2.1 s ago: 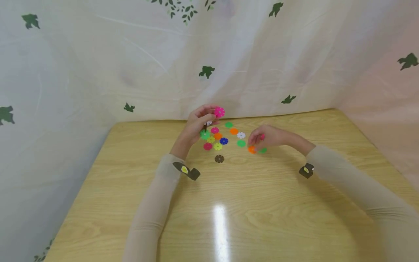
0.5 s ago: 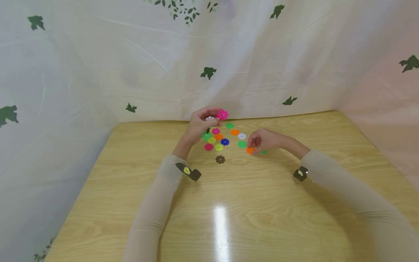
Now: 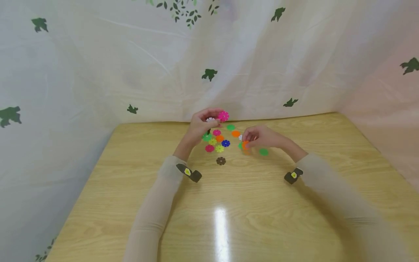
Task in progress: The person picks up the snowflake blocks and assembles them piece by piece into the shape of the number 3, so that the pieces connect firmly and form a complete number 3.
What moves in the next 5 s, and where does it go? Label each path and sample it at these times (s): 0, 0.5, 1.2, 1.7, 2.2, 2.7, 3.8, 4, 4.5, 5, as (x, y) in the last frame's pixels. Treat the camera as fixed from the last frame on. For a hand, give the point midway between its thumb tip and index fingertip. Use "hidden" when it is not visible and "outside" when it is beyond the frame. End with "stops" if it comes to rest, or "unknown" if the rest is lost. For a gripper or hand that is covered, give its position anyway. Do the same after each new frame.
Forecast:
multicolored snowflake block chain: (211, 120) (210, 120) (211, 120) (211, 120) (211, 121) (211, 122) (210, 122) (210, 121) (207, 135) (207, 135)
orange snowflake block: (245, 146) (237, 122) (234, 118) (233, 118) (231, 119) (230, 120) (227, 120) (228, 121) (226, 122) (226, 124)
right hand: (245, 145) (238, 121) (235, 119) (235, 119) (232, 119) (232, 121) (230, 121) (231, 121) (236, 134) (243, 144)

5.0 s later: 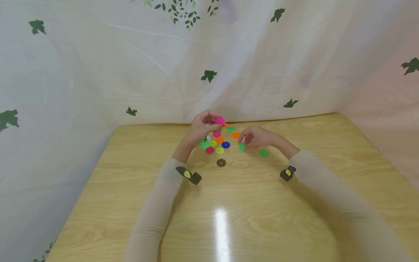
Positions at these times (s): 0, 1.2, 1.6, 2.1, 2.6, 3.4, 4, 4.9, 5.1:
green snowflake block: (242, 147) (237, 132) (233, 122) (231, 122) stops
right hand: (243, 146) (237, 132) (234, 122) (234, 121) stops

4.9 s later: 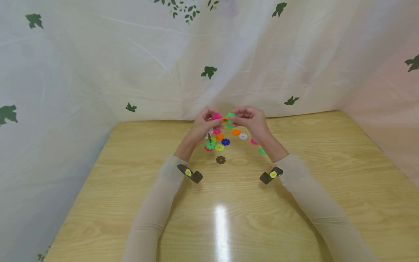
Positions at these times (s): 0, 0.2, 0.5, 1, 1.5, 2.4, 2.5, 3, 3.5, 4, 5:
multicolored snowflake block chain: (209, 135) (211, 138) (211, 142) (208, 144) (204, 141) (202, 140) (202, 140) (207, 141) (217, 145) stops
orange snowflake block: (224, 119) (221, 123) hidden hidden hidden (206, 124) (206, 124) (208, 125) (217, 128) stops
green snowflake block: (230, 117) (229, 119) (226, 121) (223, 123) (216, 120) (212, 116) (211, 115) (214, 116) (221, 120) stops
brown snowflake block: (221, 159) (221, 159) (221, 159) (221, 159) (221, 159) (221, 161) (223, 162) (237, 158) (239, 133) (232, 119) (232, 120)
left hand: (221, 118) (223, 121) (226, 122) (224, 123) (218, 118) (212, 114) (211, 114) (214, 115) (222, 120) stops
right hand: (232, 115) (231, 118) (229, 120) (227, 122) (225, 132) (222, 163) (224, 164) (237, 159) (239, 132) (234, 120) (233, 121)

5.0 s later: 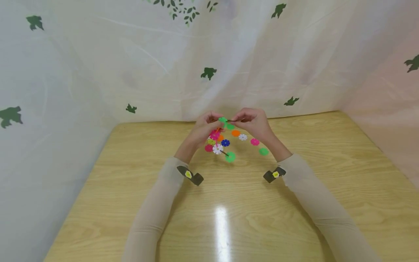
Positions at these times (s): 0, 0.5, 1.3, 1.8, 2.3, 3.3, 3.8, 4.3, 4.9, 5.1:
multicolored snowflake block chain: (218, 148) (217, 148) (215, 149) (215, 149) (213, 149) (217, 150) (222, 152) stops
green snowflake block: (264, 151) (264, 151) (264, 151) (264, 151) (264, 151) (264, 151) (264, 151) (264, 151) (257, 147) (248, 128)
left hand: (224, 121) (225, 122) (225, 123) (225, 123) (224, 121) (226, 125) (228, 127) stops
right hand: (233, 122) (233, 123) (233, 125) (232, 124) (230, 123) (240, 125) (260, 144) (264, 152) (257, 144) (247, 126)

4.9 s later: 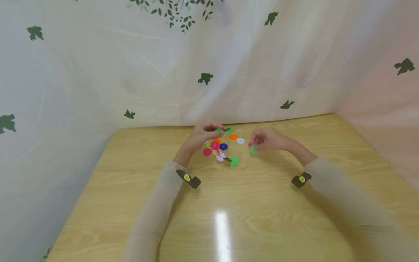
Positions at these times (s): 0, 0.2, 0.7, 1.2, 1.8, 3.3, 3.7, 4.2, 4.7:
green snowflake block: (253, 149) (244, 131) (235, 123) (232, 125) (231, 125) (232, 129) stops
right hand: (254, 147) (244, 129) (237, 122) (235, 124) (234, 125) stops

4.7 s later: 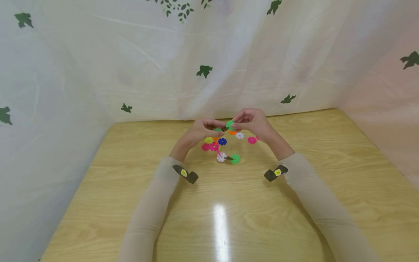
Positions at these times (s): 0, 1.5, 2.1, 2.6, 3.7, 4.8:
pink snowflake block: (260, 137) (260, 137) (260, 137) (260, 137) (260, 137) (245, 125)
right hand: (233, 124) (234, 125) (233, 126) (230, 125) (252, 132) (244, 125)

